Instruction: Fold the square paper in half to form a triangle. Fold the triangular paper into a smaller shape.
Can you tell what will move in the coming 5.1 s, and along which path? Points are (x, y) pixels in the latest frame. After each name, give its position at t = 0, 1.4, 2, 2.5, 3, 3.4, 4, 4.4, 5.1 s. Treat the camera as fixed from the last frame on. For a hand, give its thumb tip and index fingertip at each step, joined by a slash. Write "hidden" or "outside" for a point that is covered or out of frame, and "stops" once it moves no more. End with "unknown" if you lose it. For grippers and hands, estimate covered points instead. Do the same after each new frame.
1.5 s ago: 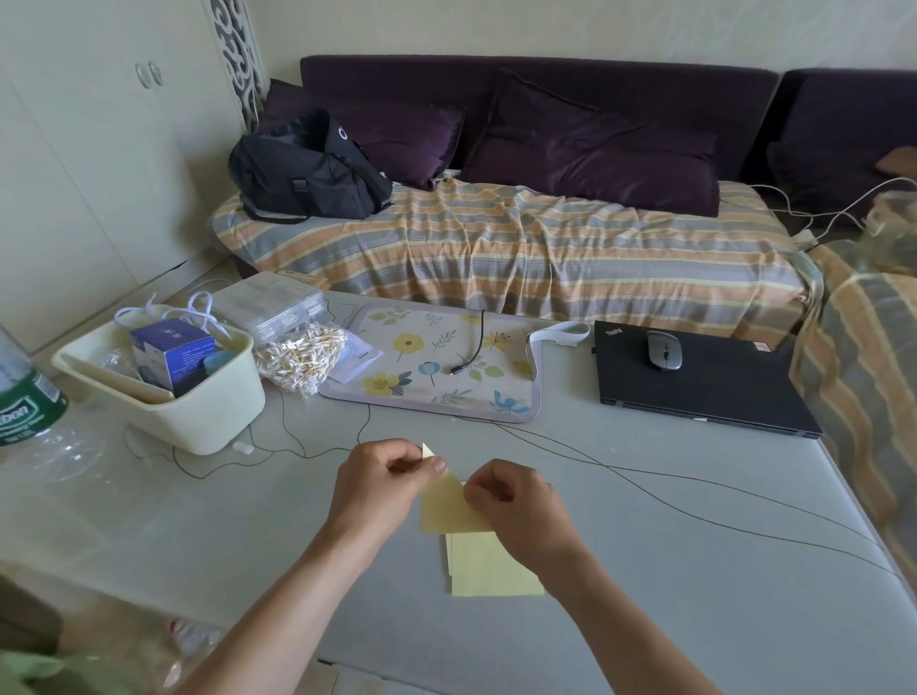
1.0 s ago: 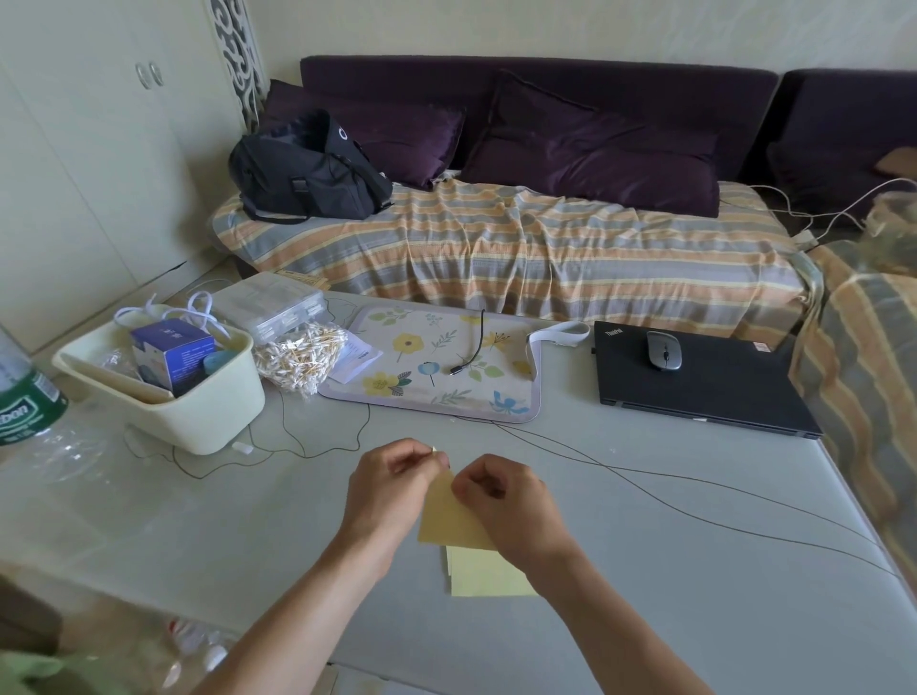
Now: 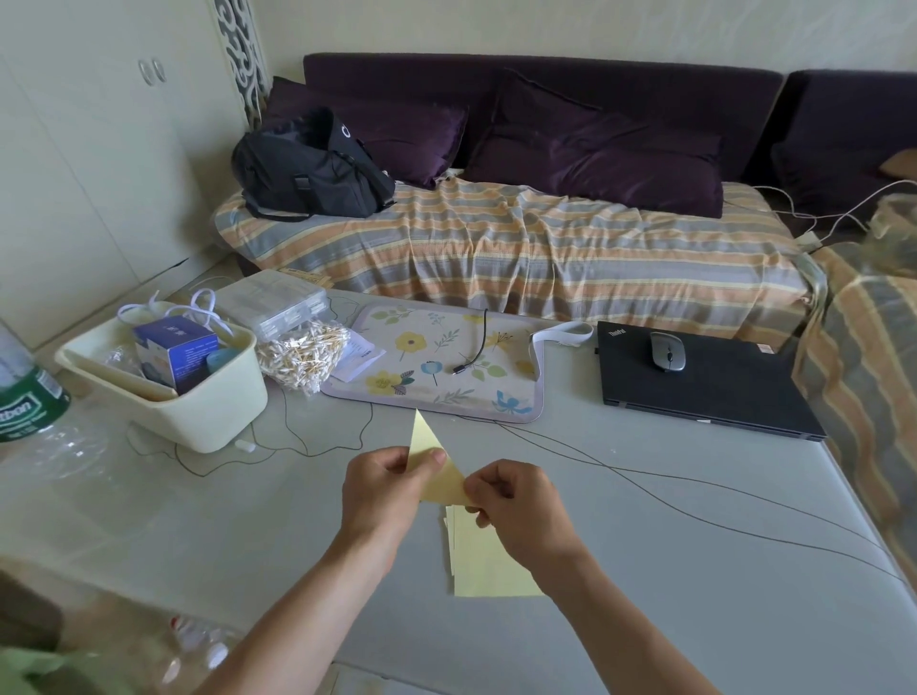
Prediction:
small yellow paper triangle: (434, 467) (453, 433) stops
yellow paper sheet: (489, 556) (477, 535) (470, 515) (499, 504) (493, 492) (484, 508) (483, 514) (476, 519) (485, 535)
left hand: (437, 449)/(427, 474) (421, 540)/(430, 522) (457, 516)/(446, 510) (461, 499)/(454, 500) (466, 481)/(463, 480) (458, 490)/(458, 487) (448, 482)/(461, 483) (470, 482)/(472, 462) (497, 489)/(510, 464)
right hand: (474, 485)/(467, 497) (478, 528)/(497, 503) (464, 529)/(472, 500) (519, 505)/(517, 500) (537, 511)/(498, 497) (538, 501)/(495, 482) (520, 498)/(485, 475) (530, 537)/(481, 494) (511, 475)/(507, 486)

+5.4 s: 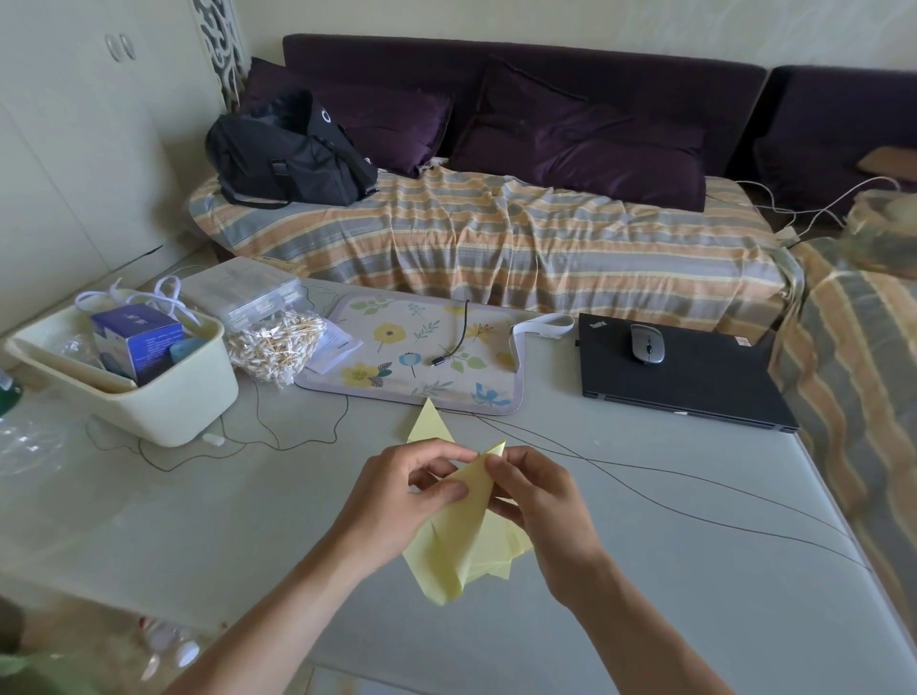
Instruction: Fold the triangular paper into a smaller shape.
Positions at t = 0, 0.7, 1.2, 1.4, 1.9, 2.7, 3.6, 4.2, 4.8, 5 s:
left hand: (466, 486)/(478, 460) (466, 486)/(478, 455) (465, 488)/(480, 455) (464, 489)/(478, 457) (461, 484)/(463, 458) (458, 486)/(464, 453) (449, 481)/(457, 456) (448, 475)/(455, 471) (454, 483)/(456, 479) (447, 480)/(457, 476)

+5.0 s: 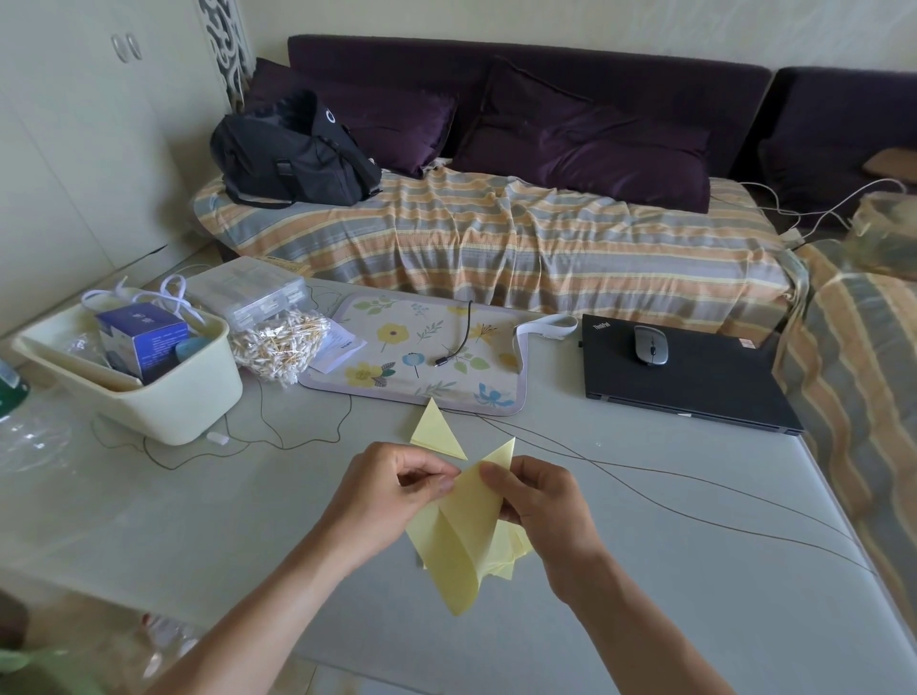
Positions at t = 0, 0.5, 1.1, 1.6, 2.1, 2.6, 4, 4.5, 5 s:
yellow paper sheet: (463, 526) (450, 536) (450, 541) (446, 527) (466, 512) (463, 497) (447, 472) (454, 494) (452, 544)
left hand: (451, 481)/(461, 477) (461, 480)/(460, 484) (461, 484)/(460, 489) (449, 470)/(450, 478) (458, 474)/(459, 461) (444, 461)/(454, 444) (418, 444)/(418, 433) (422, 490)/(411, 473) (438, 501)/(430, 505)
right hand: (485, 469)/(481, 487) (471, 474)/(469, 494) (490, 455)/(477, 480) (473, 469)/(461, 485) (493, 459)/(487, 481) (493, 454)/(482, 483) (467, 475)/(460, 494) (488, 484)/(479, 491) (473, 501)/(477, 510)

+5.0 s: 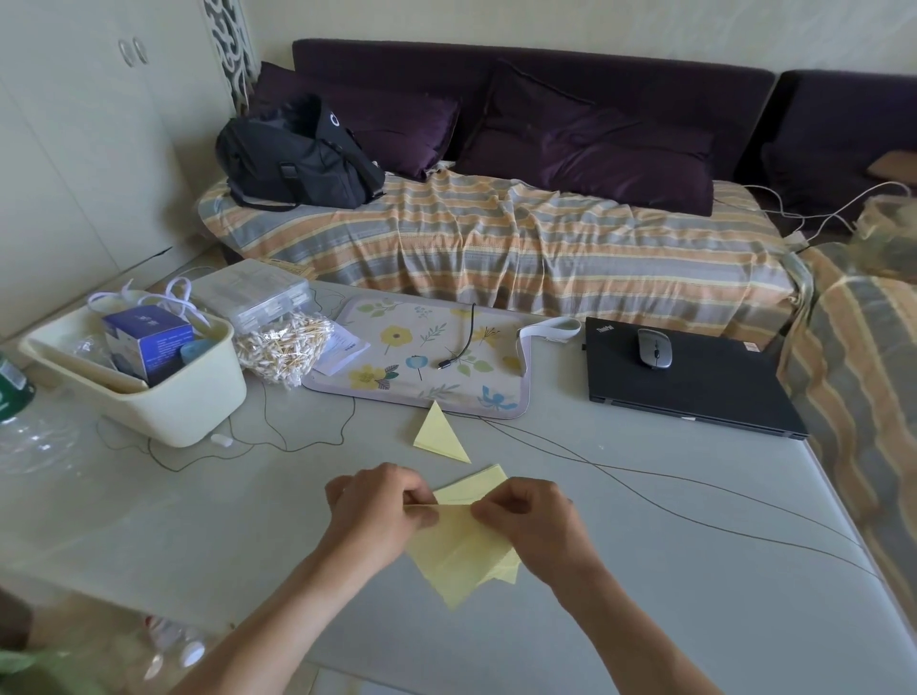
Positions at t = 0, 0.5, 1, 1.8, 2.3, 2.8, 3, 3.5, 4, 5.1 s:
yellow paper sheet: (456, 547) (463, 559) (453, 513) (466, 504) (461, 516) (461, 537) (469, 558) (440, 528) (459, 543) (462, 532)
left hand: (442, 504)/(434, 508) (460, 534)/(450, 534) (432, 481)/(433, 487) (415, 459)/(431, 449) (434, 479)/(432, 474) (440, 464)/(441, 479) (452, 476)/(457, 487) (412, 450)/(419, 467) (442, 463)/(447, 474) (455, 480)/(446, 473)
right hand: (477, 505)/(481, 513) (473, 492)/(497, 510) (465, 514)/(471, 502) (495, 492)/(473, 478) (511, 488)/(477, 481) (463, 495)/(464, 509) (461, 487)/(463, 512) (459, 491)/(460, 511) (459, 489)/(456, 503) (463, 482)/(462, 491)

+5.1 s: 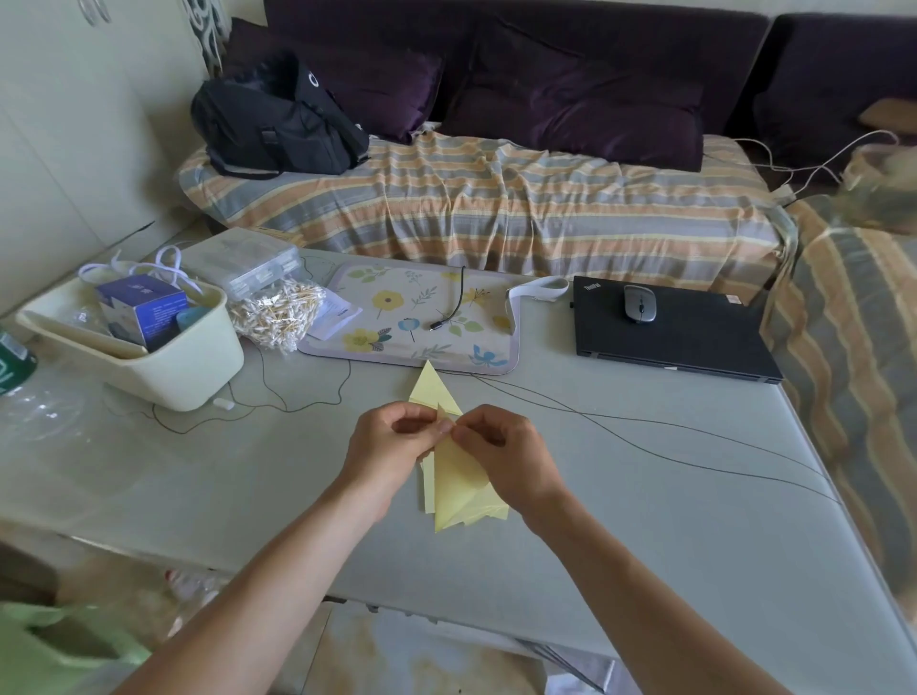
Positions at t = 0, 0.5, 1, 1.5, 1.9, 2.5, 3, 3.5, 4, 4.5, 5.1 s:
yellow paper sheet: (456, 473) (459, 481) (451, 465) (441, 451) (447, 457) (449, 440) (444, 464) (452, 452) (453, 477) (453, 495) (467, 496)
left hand: (448, 427)/(439, 421) (454, 424)/(448, 419) (433, 402)/(436, 405) (412, 387)/(423, 407) (431, 400)/(428, 416) (428, 433)/(436, 398) (465, 421)/(436, 424) (451, 433)/(440, 412) (453, 436)/(459, 432) (440, 431)/(442, 449) (423, 424)/(446, 447)
right hand: (455, 428)/(455, 436) (460, 429)/(461, 440) (465, 432)/(464, 445) (465, 426)/(455, 439) (471, 429)/(461, 442) (479, 428)/(467, 429) (458, 410)/(447, 436) (465, 427)/(455, 451) (458, 433)/(470, 473) (474, 438)/(478, 436) (467, 443)/(458, 443)

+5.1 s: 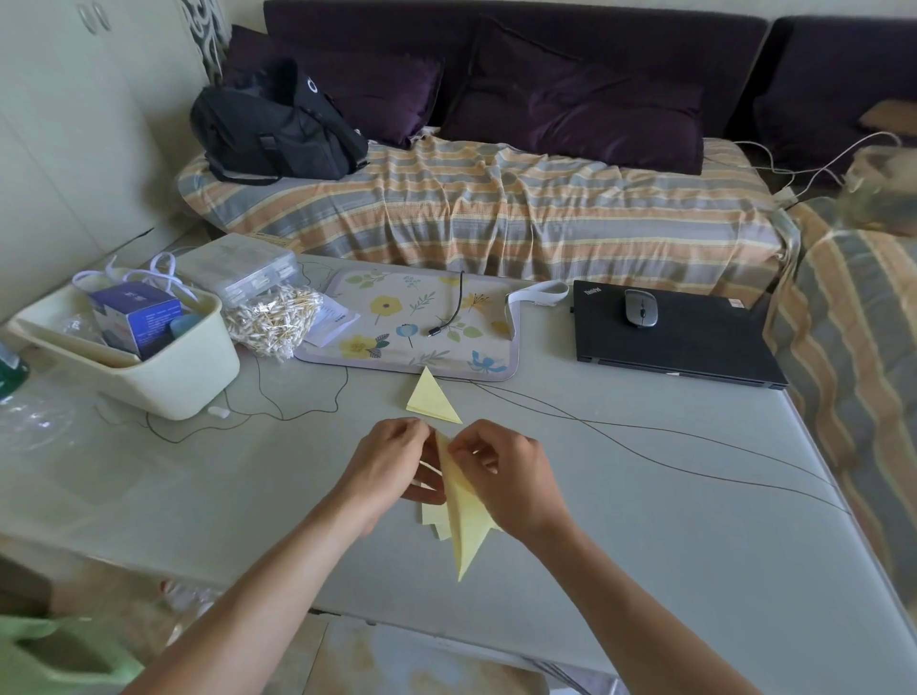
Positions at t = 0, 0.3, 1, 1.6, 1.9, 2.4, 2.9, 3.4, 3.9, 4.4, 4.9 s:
yellow paper sheet: (464, 507) (465, 505) (449, 490) (431, 473) (428, 477) (426, 480) (430, 476) (441, 501) stops
left hand: (420, 433)/(443, 457) (426, 451)/(451, 449) (437, 435)/(437, 436) (424, 413)/(424, 412) (426, 411)/(428, 417) (426, 411)/(425, 409) (424, 412)/(427, 416) (442, 429)/(446, 433) (445, 439)/(450, 447) (458, 429)/(457, 451) (459, 431)/(462, 444)

